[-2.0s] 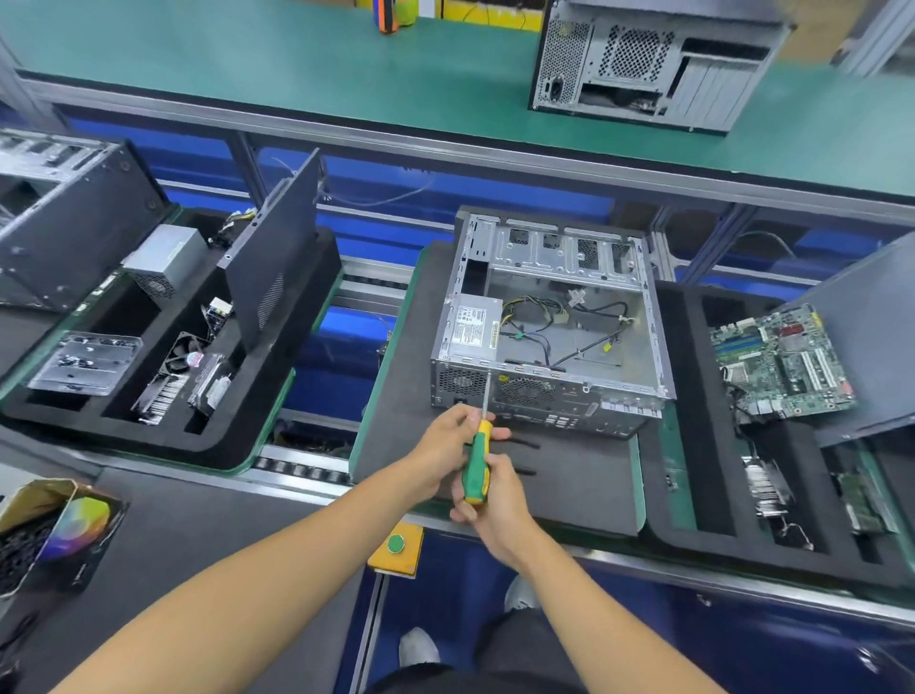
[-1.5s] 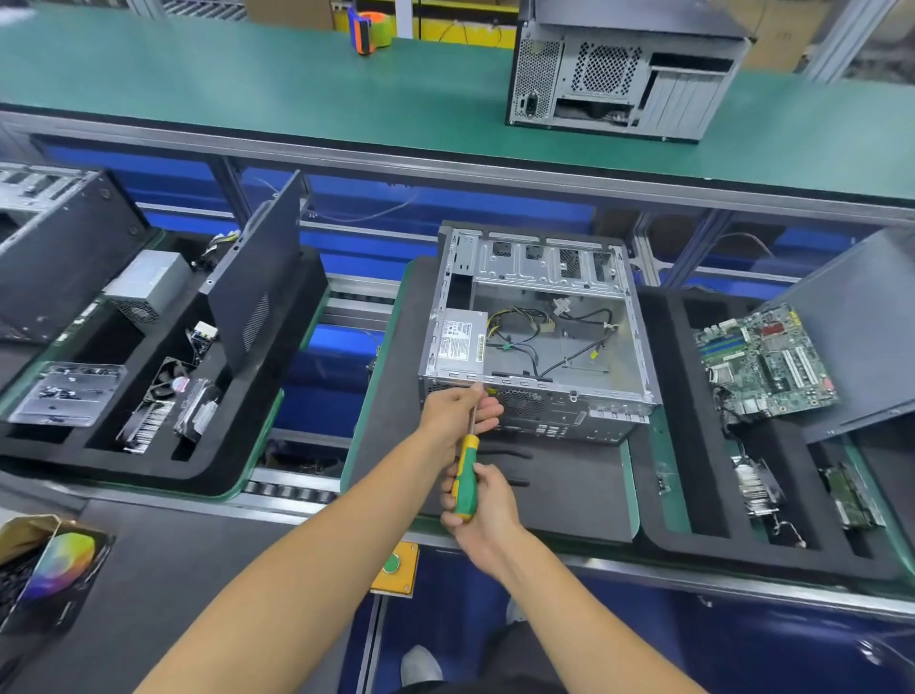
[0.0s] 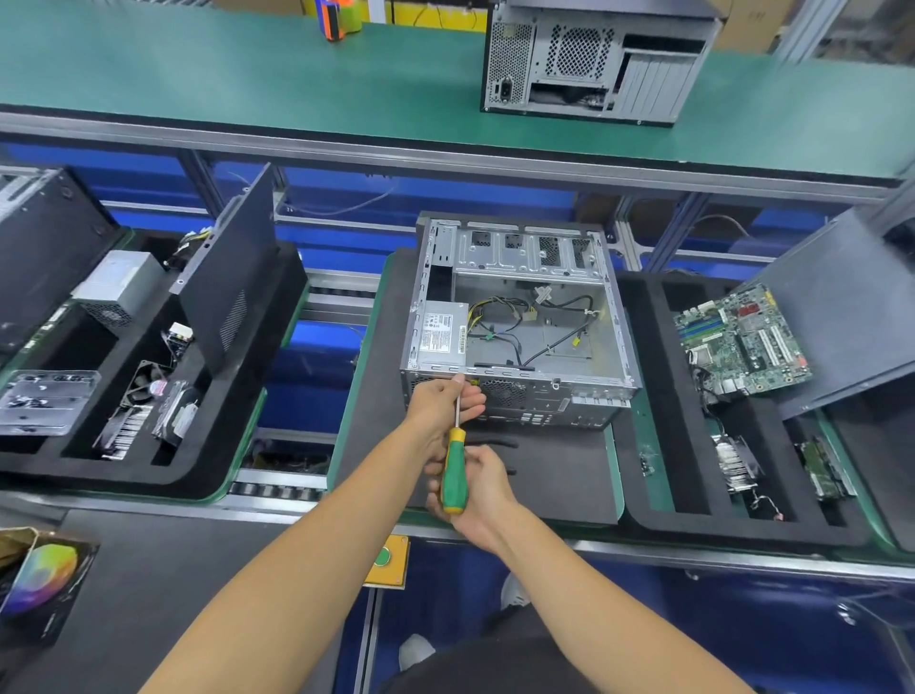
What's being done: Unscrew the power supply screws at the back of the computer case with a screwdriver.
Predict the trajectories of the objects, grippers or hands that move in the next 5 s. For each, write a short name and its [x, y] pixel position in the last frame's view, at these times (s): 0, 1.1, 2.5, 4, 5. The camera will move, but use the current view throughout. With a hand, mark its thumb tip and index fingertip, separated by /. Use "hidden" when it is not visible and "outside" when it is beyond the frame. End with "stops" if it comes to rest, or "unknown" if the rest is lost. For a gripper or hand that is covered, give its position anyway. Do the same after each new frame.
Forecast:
green and yellow screwdriver: [455, 455] [459, 458] [461, 469] [424, 453] [410, 452]
left hand: [461, 376]/[473, 391] [459, 377]/[471, 390] [434, 401]/[442, 402] [412, 384]/[430, 385] [413, 374]/[432, 392]
right hand: [460, 449]/[433, 457] [447, 450]/[441, 456] [455, 451]/[448, 462] [418, 433]/[409, 447] [403, 445]/[410, 454]

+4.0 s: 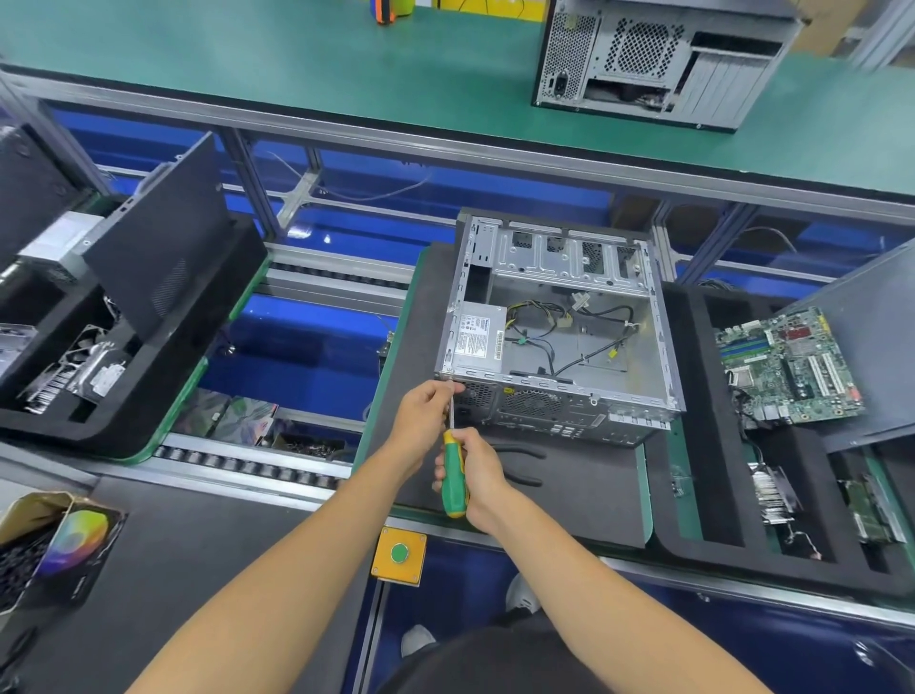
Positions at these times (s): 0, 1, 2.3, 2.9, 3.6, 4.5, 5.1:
right hand: [449, 437]/[438, 450] [433, 448]/[439, 458] [428, 451]/[433, 451] [432, 455]/[437, 459] [445, 452]/[420, 464] [450, 450]/[431, 458] [439, 453]/[433, 458]

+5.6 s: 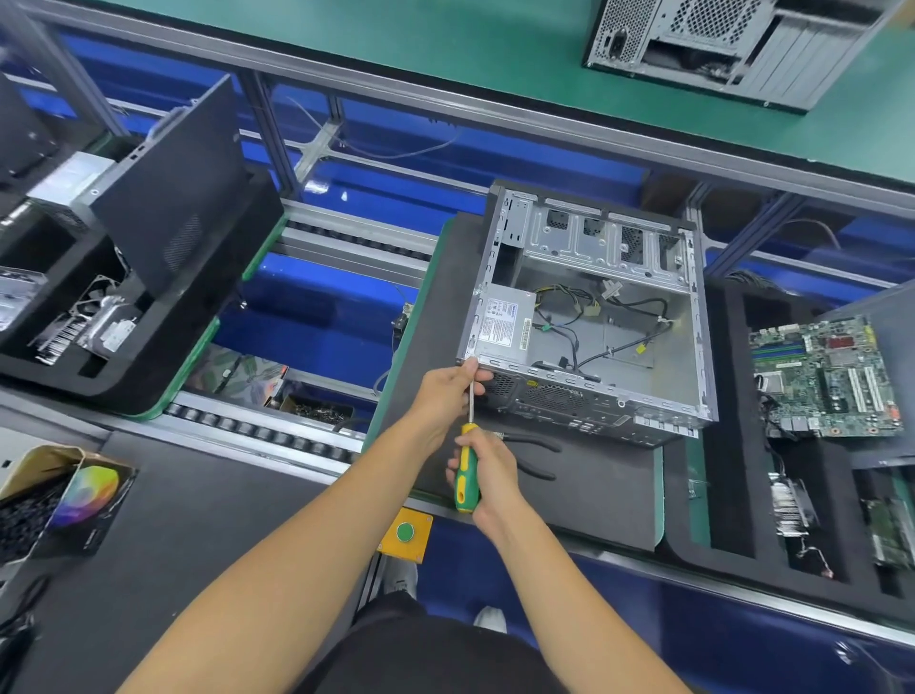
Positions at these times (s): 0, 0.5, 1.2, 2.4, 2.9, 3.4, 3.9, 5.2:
right hand: [455, 442]/[459, 442] [460, 453]/[474, 451] [458, 449]/[471, 451] [445, 438]/[443, 438] [460, 436]/[438, 445] [461, 436]/[435, 444] [463, 439]/[446, 451] [457, 447]/[474, 448]

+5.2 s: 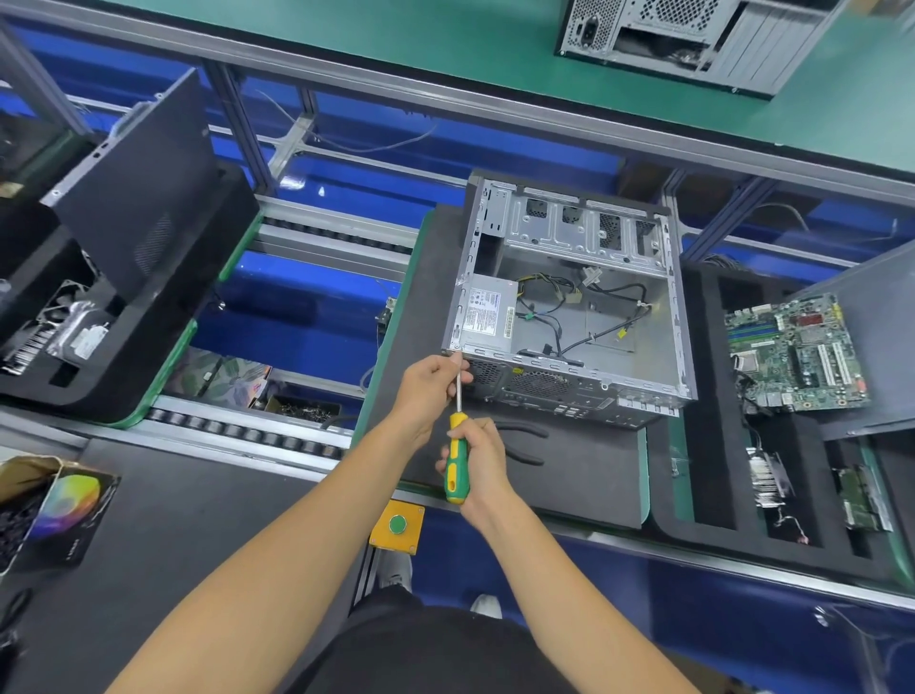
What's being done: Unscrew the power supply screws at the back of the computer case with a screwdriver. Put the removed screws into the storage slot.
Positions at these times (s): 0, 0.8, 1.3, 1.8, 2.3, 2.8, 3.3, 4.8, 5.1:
green and yellow screwdriver: [457, 444] [465, 456] [481, 468] [496, 477] [492, 476] [486, 471] [490, 480] [740, 512] [740, 512]
black-handled cutting pliers: [512, 441] [512, 441] [512, 441] [483, 437] [390, 408] [422, 355] [420, 372] stops
left hand: [453, 356]/[464, 368] [429, 401]/[440, 406] [465, 418]/[457, 418] [463, 445]/[453, 432] [363, 433]/[352, 433] [412, 379]/[405, 389] [435, 412]/[441, 398] [696, 483]/[687, 481] [695, 479]/[666, 464]
right hand: [445, 437]/[463, 437] [456, 451]/[470, 449] [474, 461]/[483, 460] [488, 471]/[500, 469] [483, 469]/[495, 468] [480, 464]/[494, 461] [485, 471]/[497, 468] [737, 503]/[751, 507] [738, 505]/[752, 509]

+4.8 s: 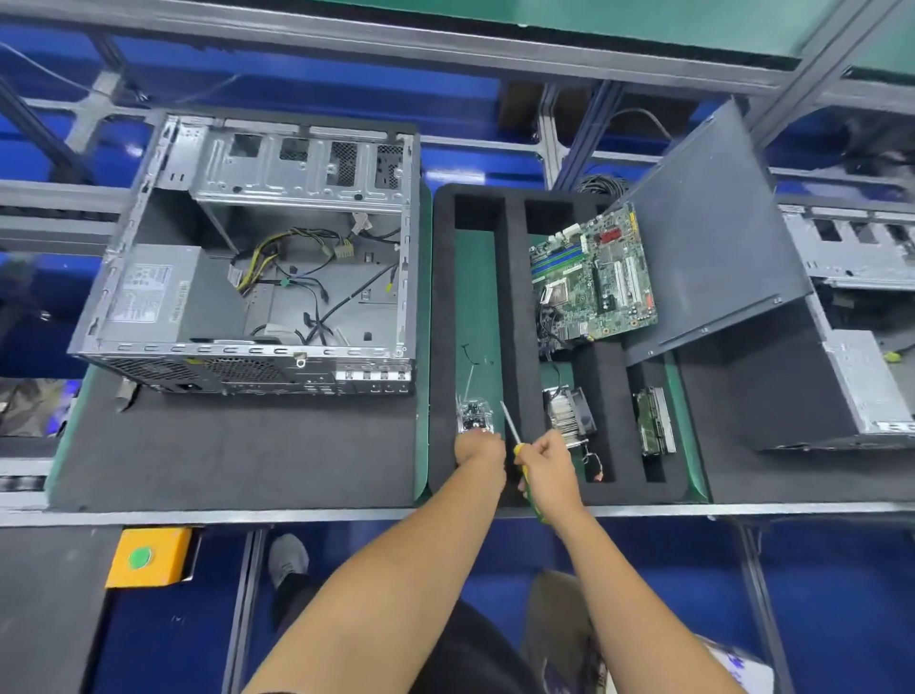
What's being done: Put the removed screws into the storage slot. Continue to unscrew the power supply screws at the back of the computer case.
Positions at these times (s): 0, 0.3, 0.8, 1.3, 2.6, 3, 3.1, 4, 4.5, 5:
green and yellow screwdriver: [523, 465] [524, 466] [437, 454] [230, 475] [121, 535] [114, 543] [118, 544] [148, 549] [117, 553] [136, 556]
open metal computer case: [265, 258] [265, 258] [265, 258] [277, 262] [250, 335] stops
left hand: [496, 438]/[495, 436] [490, 435]/[473, 422] [447, 443]/[455, 431] [229, 460]/[248, 458] [127, 533]/[121, 487] [124, 533]/[116, 487] [126, 535]/[121, 488] [166, 534]/[130, 535] [126, 537]/[113, 521] [112, 527]/[149, 535]
right hand: [521, 456]/[533, 458] [523, 458]/[535, 460] [454, 467]/[443, 457] [214, 369]/[224, 329] [90, 381]/[112, 332] [102, 403]/[112, 347] stops

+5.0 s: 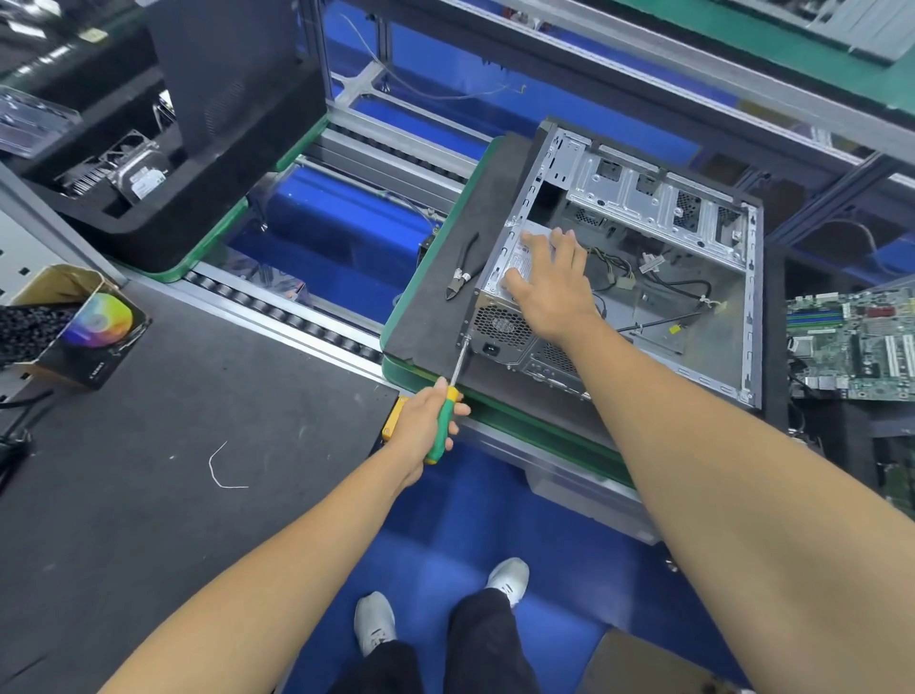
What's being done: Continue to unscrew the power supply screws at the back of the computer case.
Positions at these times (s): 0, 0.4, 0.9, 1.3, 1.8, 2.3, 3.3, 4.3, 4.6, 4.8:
left hand: [446, 378]/[456, 398] [455, 388]/[434, 405] [459, 392]/[436, 391] [439, 382]/[444, 402] [451, 390]/[440, 408] [454, 397]/[433, 403] [459, 391]/[434, 402] [450, 382]/[440, 382] [464, 375]/[451, 373] [456, 365]/[453, 371]

